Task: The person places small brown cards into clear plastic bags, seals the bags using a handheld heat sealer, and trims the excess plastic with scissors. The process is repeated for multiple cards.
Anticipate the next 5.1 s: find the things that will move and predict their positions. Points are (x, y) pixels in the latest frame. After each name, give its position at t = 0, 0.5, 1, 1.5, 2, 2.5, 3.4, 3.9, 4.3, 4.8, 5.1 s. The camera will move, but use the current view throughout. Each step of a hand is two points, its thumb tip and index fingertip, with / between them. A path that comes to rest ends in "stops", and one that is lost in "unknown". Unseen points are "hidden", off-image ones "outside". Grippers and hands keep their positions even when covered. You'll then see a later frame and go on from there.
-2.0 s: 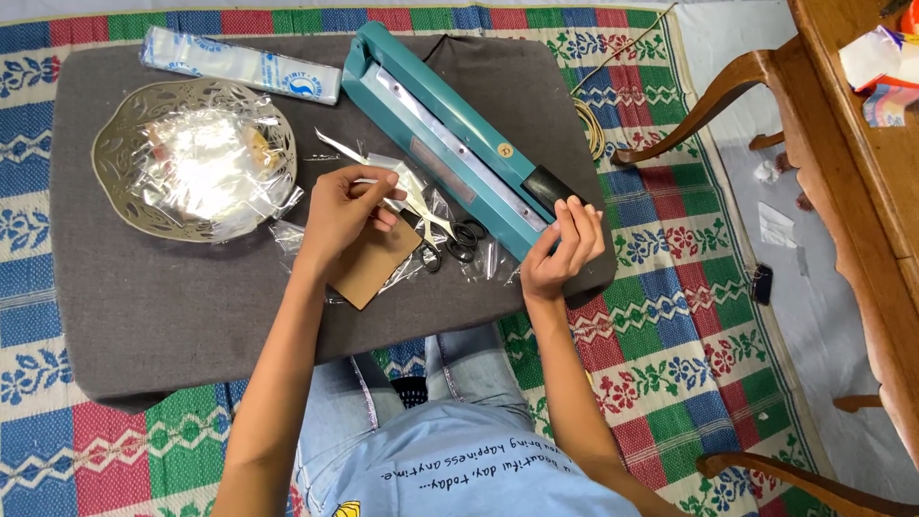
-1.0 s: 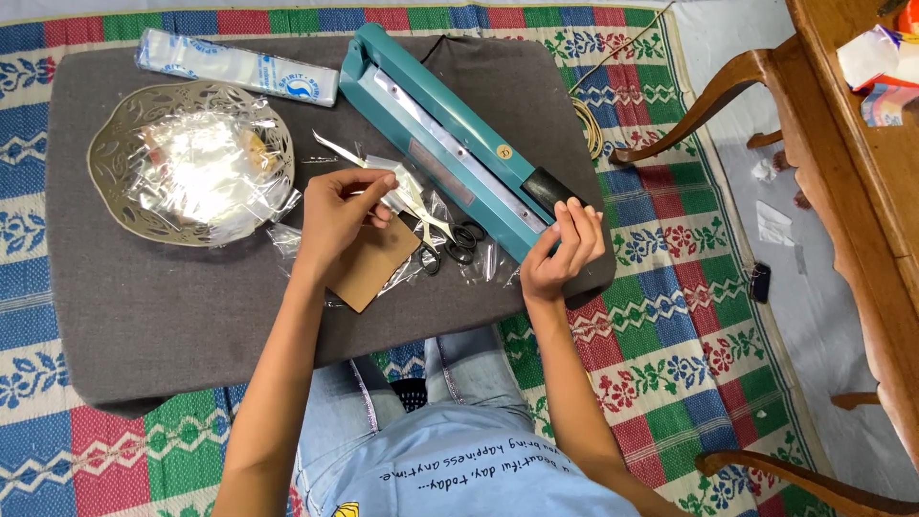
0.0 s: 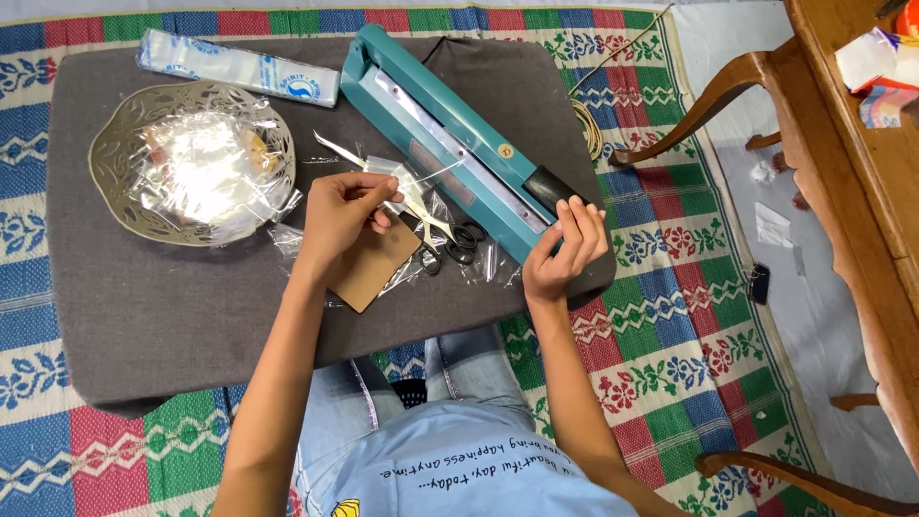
right hand: (563, 221)/(561, 203) (564, 221)/(562, 202) (564, 220)/(564, 202) (574, 209)/(570, 188) (588, 182)/(572, 155) (450, 218)/(447, 191) (462, 177)/(466, 145) (457, 184)/(466, 141) (454, 176)/(464, 137) (463, 159)/(471, 149) (471, 145)/(472, 149)

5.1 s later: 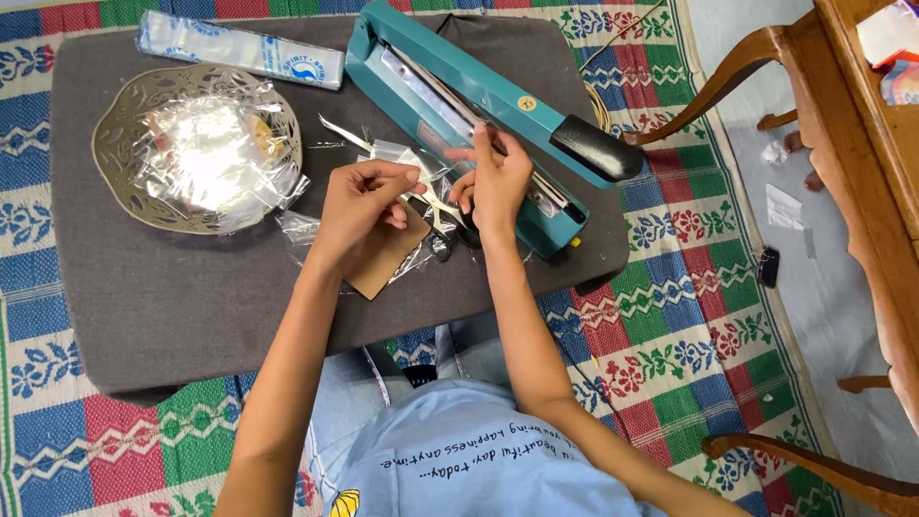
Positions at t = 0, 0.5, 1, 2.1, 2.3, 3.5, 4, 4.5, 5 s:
brown card: (383, 251) (383, 251) (383, 251) (383, 251) (383, 251) (383, 251) (383, 251) (359, 243) (356, 234)
small clear plastic bag: (449, 157) (452, 155) (454, 152) (218, 148) (223, 147) (237, 139) (243, 138) hidden hidden
small clear plastic bag: hidden hidden hidden hidden hidden hidden hidden (332, 206) (330, 186)
left hand: (421, 175)/(420, 172) (419, 176)/(418, 172) (416, 181)/(415, 177) (348, 234)/(338, 221) (345, 232)/(337, 222) (370, 227)/(343, 195) (357, 222)/(329, 191) (355, 222)/(334, 191) (346, 210)/(328, 195)
right hand: (481, 126)/(481, 130) (484, 126)/(484, 129) (482, 128)/(480, 131) (228, 127)/(227, 141) (231, 126)/(233, 144) (240, 126)/(245, 130) (245, 123)/(255, 131) (268, 114)/(267, 117) (416, 161)/(403, 150)

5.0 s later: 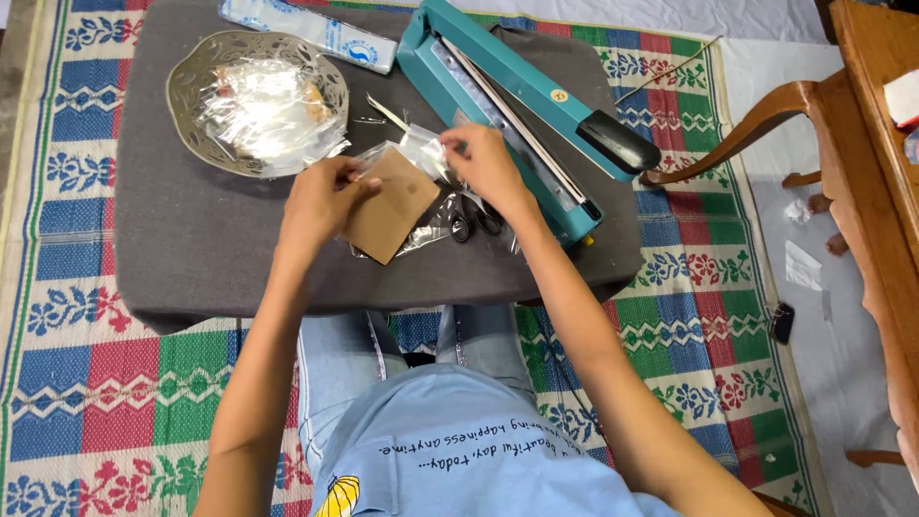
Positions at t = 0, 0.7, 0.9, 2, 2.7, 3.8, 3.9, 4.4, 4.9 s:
brown card: (386, 204) (406, 172) (410, 171) (454, 153) (458, 169) (458, 185) (454, 189) (445, 187) (428, 155)
small clear plastic bag: (368, 162) (370, 138) (378, 140) (436, 145) (400, 142) (412, 148) (426, 175) (437, 167) (415, 131)
left hand: (378, 186)/(364, 171) (383, 152)/(372, 163) (401, 156)/(384, 157) (396, 131)/(387, 126) (383, 109)/(396, 106) (406, 164)/(433, 102) (411, 168)/(447, 112) (434, 167)/(469, 125) (435, 143)/(397, 69)
right hand: (449, 153)/(438, 142) (460, 162)/(437, 166) (443, 164)/(442, 152) (477, 132)/(475, 110) (475, 143)/(477, 130) (457, 153)/(450, 142) (445, 157)/(434, 146) (453, 148)/(439, 150) (457, 127)/(444, 114)

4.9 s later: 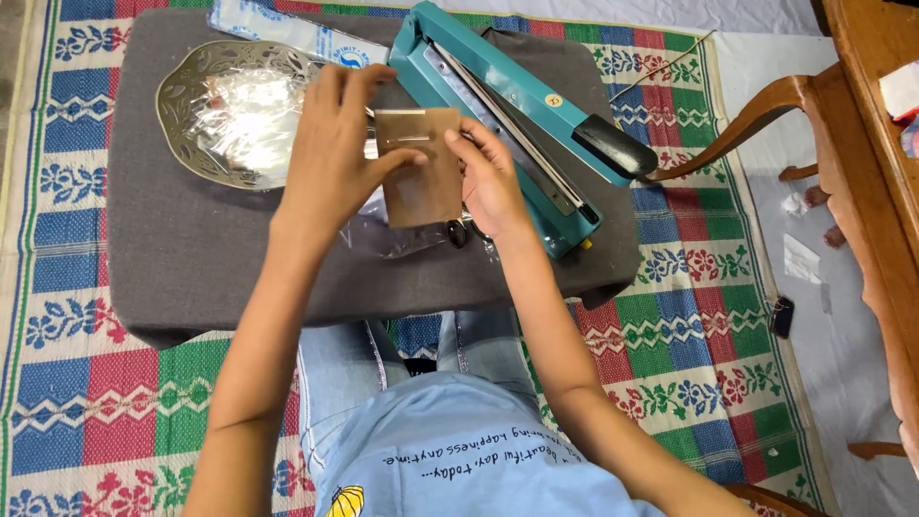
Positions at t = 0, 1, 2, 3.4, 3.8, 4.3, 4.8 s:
brown card: (421, 167) (432, 129) (432, 135) (415, 174) (415, 178) (420, 179) (418, 168)
small clear plastic bag: (408, 139) (428, 152) (430, 127) (415, 163) (415, 167) (420, 168) (419, 157)
left hand: (428, 152)/(388, 79) (427, 140)/(380, 58) (430, 179)/(402, 117) (416, 174)/(390, 139) (418, 176)/(391, 141) (424, 181)/(396, 147) (425, 167)/(415, 171)
right hand: (451, 135)/(437, 121) (444, 93)/(453, 83) (447, 91)/(448, 86) (418, 138)/(430, 131) (417, 142)/(428, 138) (422, 140)/(433, 137) (422, 128)/(436, 125)

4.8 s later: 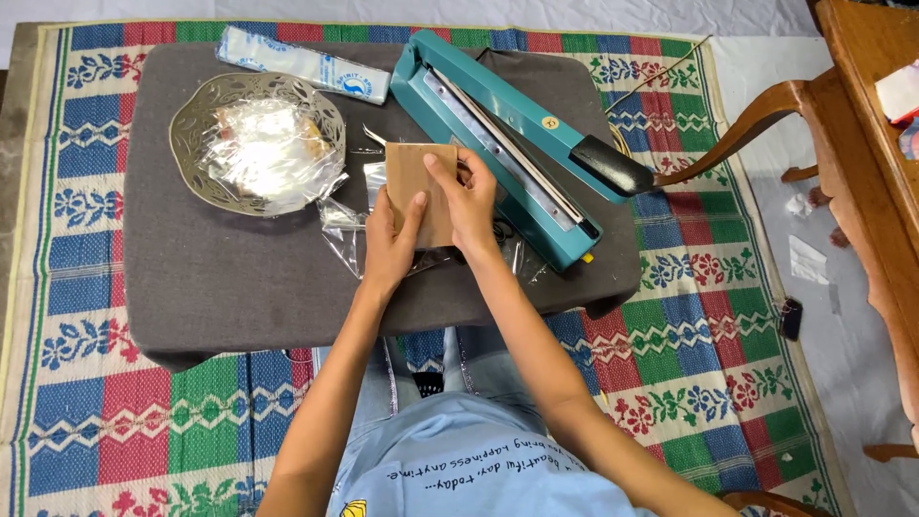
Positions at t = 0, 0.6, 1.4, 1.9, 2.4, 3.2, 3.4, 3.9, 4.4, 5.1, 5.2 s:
black-handled scissors: hidden hidden hidden (467, 216) (468, 214) (486, 208) (489, 205) (481, 191) (483, 181) (480, 188) (481, 188)
small clear plastic bag: (421, 184) (407, 184) (417, 176) (414, 179) (415, 179) (413, 181) (414, 180) (415, 184) (422, 190) (416, 203) (417, 202)
left hand: (427, 194)/(418, 197) (413, 188)/(401, 196) (420, 191)/(409, 198) (421, 194)/(402, 200) (423, 195)/(404, 202) (419, 191)/(406, 199) (418, 191)/(404, 197) (422, 197)/(405, 201) (430, 205)/(412, 207) (408, 224)/(392, 214) (411, 223)/(392, 212)
right hand: (423, 156)/(437, 151) (444, 215)/(450, 195) (447, 205)/(448, 202) (470, 228)/(476, 216) (474, 246)/(482, 212) (512, 215)/(489, 215) (521, 204)/(482, 218) (528, 183)/(477, 204) (535, 166)/(484, 195) (529, 181)/(491, 211) (530, 180)/(493, 210)

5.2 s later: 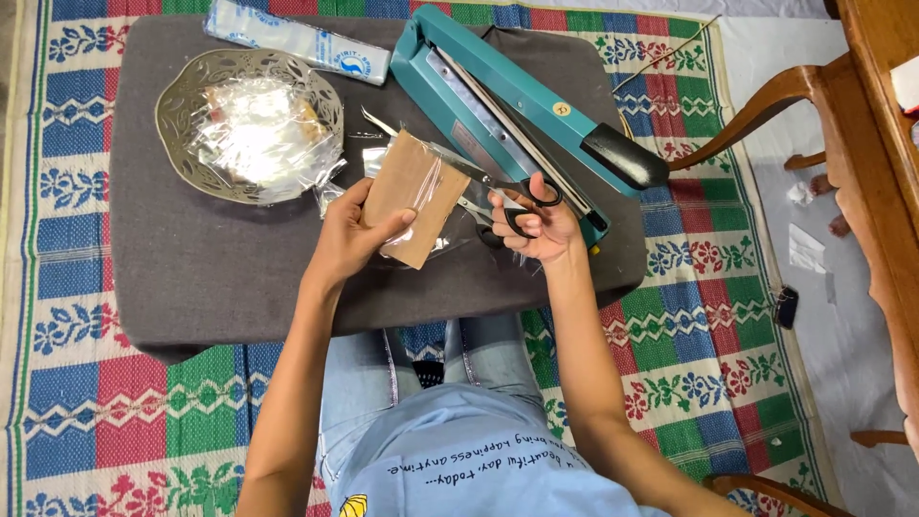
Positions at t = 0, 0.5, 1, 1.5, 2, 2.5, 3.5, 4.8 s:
brown card: (415, 198) (419, 206) (423, 201) (425, 206) (426, 209) (429, 235) stops
black-handled scissors: (485, 178) (487, 180) (485, 176) (484, 181) (497, 159) (468, 193) (461, 209) (475, 222)
small clear plastic bag: (419, 192) (422, 197) (425, 196) (427, 199) (428, 202) (408, 183) (406, 204) (502, 161)
left hand: (413, 215)/(393, 203) (416, 219)/(398, 206) (424, 216)/(408, 200) (421, 223)/(407, 205) (420, 225)/(405, 207) (411, 207)/(400, 179) (430, 216)/(408, 186) (488, 159)/(500, 125)
right hand: (538, 171)/(497, 202) (543, 168)/(499, 203) (539, 159)/(492, 197) (542, 169)/(493, 202) (534, 161)/(483, 172) (452, 207)/(460, 199) (454, 229)/(473, 211) (613, 195)/(631, 165)

